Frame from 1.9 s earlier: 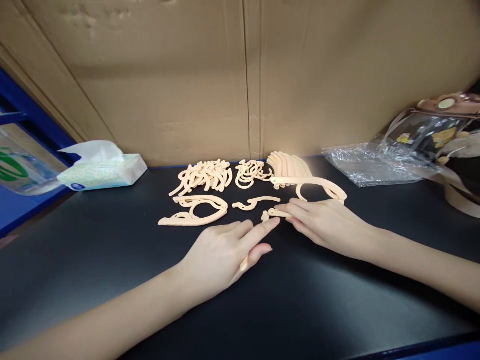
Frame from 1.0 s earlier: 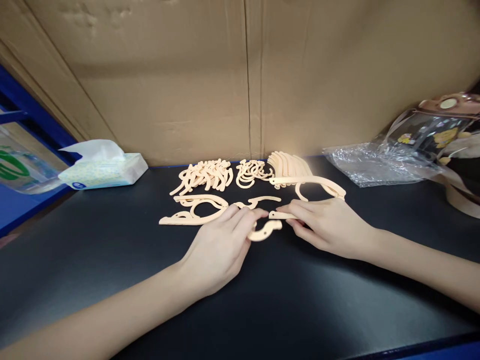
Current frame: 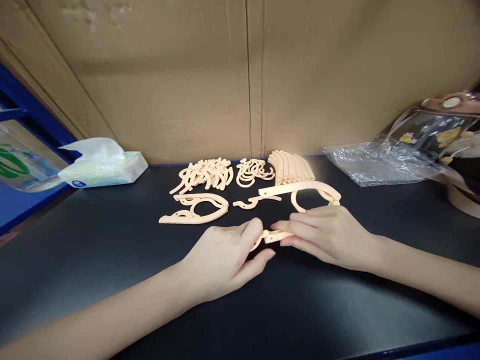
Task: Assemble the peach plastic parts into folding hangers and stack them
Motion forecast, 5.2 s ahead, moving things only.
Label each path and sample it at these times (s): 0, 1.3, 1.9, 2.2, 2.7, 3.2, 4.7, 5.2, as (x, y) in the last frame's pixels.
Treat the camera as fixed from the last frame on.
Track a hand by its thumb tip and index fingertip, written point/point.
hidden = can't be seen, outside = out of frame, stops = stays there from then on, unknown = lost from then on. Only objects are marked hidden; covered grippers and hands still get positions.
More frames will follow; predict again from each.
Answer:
peach folding hanger body with hook: (306, 202) (301, 212) (299, 211) (297, 212) (291, 208) stops
peach notched hanger extension: (256, 243) (257, 245) (258, 245) (256, 245) (253, 243) hidden (265, 225) (275, 231)
left hand: (268, 247)/(255, 250) (264, 242)/(248, 248) (265, 243)/(248, 250) (263, 246)/(259, 248) (260, 243)/(257, 242) (253, 254)/(254, 257) (264, 253)/(265, 238) (253, 251)/(269, 245)
right hand: (284, 241)/(278, 231) (279, 243)/(285, 244) (281, 244)/(283, 243) (282, 249)/(276, 239) (292, 212)/(290, 213) (294, 206)/(284, 206) (296, 198)/(284, 191) (292, 200)/(283, 195)

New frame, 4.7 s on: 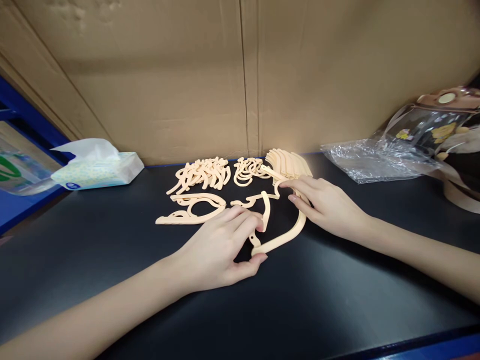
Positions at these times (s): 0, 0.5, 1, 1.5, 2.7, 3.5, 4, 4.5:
peach folding hanger body with hook: (289, 209) (288, 208) (276, 213) (273, 222) (242, 229) (239, 225) (246, 223) (249, 221)
peach notched hanger extension: (263, 224) (272, 229) (256, 220) (256, 212) (245, 212) (250, 213) hidden hidden
peach notched hanger extension: (253, 199) (253, 199) (253, 199) (253, 199) (285, 210) (287, 218) (288, 212) (291, 216)
left hand: (261, 252)/(262, 237) (250, 250)/(266, 244) (245, 229)/(259, 226) (242, 216)/(239, 222) (244, 219)/(249, 209) (237, 214)/(245, 219) (259, 243)/(255, 239) (257, 236)/(251, 244)
right hand: (293, 196)/(282, 189) (290, 197)/(280, 193) (285, 214)/(274, 209) (282, 232)/(271, 220) (285, 209)/(291, 207) (289, 224)/(291, 225) (292, 217)/(297, 220) (294, 220)/(293, 229)

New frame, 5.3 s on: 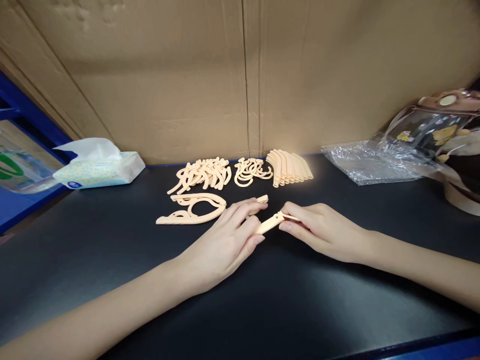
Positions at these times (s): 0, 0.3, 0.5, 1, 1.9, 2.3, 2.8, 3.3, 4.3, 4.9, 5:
peach folding hanger body with hook: (251, 220) (254, 221) (252, 220) (255, 224) (257, 229) (257, 229) (257, 229) (255, 225) (249, 226) stops
peach notched hanger extension: (293, 217) (293, 221) (293, 218) (294, 225) (300, 235) (301, 236) (302, 237) (303, 238) (282, 232) (274, 238) (274, 239)
left hand: (260, 237)/(271, 230) (262, 239)/(269, 233) (262, 238)/(266, 235) (262, 243)/(264, 241) (264, 247)/(263, 250) (264, 247)/(263, 252) (264, 246)/(264, 251) (264, 243)/(260, 241) (271, 259)/(260, 208) (276, 270)/(260, 202) (276, 270)/(261, 202)
right hand: (280, 224)/(292, 231) (278, 227)/(289, 233) (278, 223)/(293, 230) (283, 230)/(296, 231) (284, 237)/(299, 236) (284, 238)/(299, 239) (285, 237)/(299, 240) (286, 241)/(300, 243) (300, 249)/(292, 258) (279, 258)/(280, 241) (279, 261)/(279, 245)

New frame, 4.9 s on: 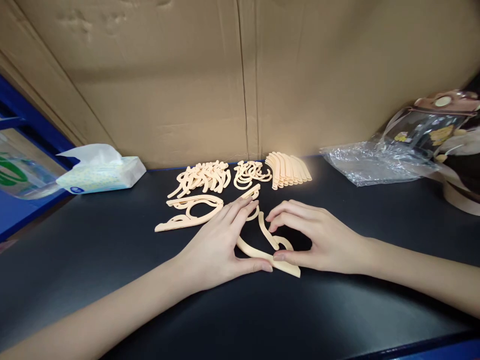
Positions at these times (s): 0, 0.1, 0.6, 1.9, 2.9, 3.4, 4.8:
peach folding hanger body with hook: (248, 232) (249, 232) (252, 226) (257, 227) (261, 238) (245, 224) (191, 217)
peach notched hanger extension: (271, 240) (271, 241) (265, 243) (263, 234) hidden hidden hidden
left hand: (273, 271)/(259, 205) (274, 272)/(259, 205) (272, 265)/(262, 204) (233, 231)/(260, 221) (266, 267)/(263, 213) (253, 252)/(243, 195) (199, 228)/(200, 195)
right hand: (277, 260)/(277, 243) (276, 263)/(277, 247) (287, 250)/(268, 254) (287, 225)/(267, 223) (284, 250)/(262, 228) (284, 215)/(278, 213) (284, 234)/(273, 223)

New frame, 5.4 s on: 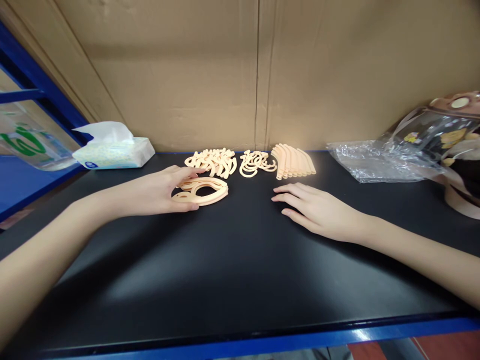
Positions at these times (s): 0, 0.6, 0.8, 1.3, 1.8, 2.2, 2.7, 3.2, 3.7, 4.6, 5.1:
pair of curved peach hanger arms: (307, 160) (307, 160) (307, 160) (307, 160) (307, 160) (307, 160) (307, 160) (308, 158) (320, 157) (268, 212) (270, 214)
left hand: (202, 201)/(204, 176) (199, 203)/(206, 175) (198, 203)/(205, 171) (196, 203)/(206, 170) (201, 202)/(203, 169) (201, 201)/(204, 169) (194, 200)/(201, 169) (205, 201)/(214, 155) (235, 223)/(264, 201) (244, 219)/(250, 210) (247, 222)/(250, 209)
right hand: (285, 212)/(275, 203) (286, 212)/(275, 203) (286, 212)/(275, 203) (287, 211)/(276, 203) (287, 212)/(276, 203) (287, 211)/(277, 203) (314, 168)/(305, 162) (314, 168)/(310, 171) (329, 165)/(335, 163) (296, 217)/(295, 221) (291, 226)/(278, 216)

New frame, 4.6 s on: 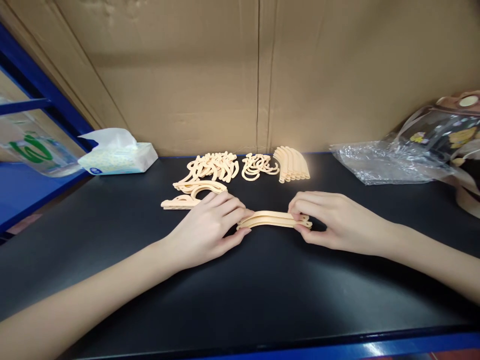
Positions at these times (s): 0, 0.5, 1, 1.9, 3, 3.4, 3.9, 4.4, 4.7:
peach plastic hanger hook: hidden hidden hidden hidden (264, 162) (257, 147) (276, 185) (292, 196) (290, 197)
left hand: (249, 227)/(255, 217) (252, 230)/(255, 215) (197, 166)/(181, 176) (221, 170)/(217, 173) (258, 229)/(269, 222) (258, 229)/(270, 223) (259, 231)/(270, 225) (263, 233)/(275, 227) (263, 235)/(274, 229)
right hand: (303, 225)/(302, 228) (297, 234)/(284, 223) (296, 227)/(285, 217) (294, 210)/(288, 202) (264, 167)/(263, 169) (258, 159)/(259, 161) (286, 196)/(292, 198) (305, 209)/(309, 212) (304, 210)/(308, 212)

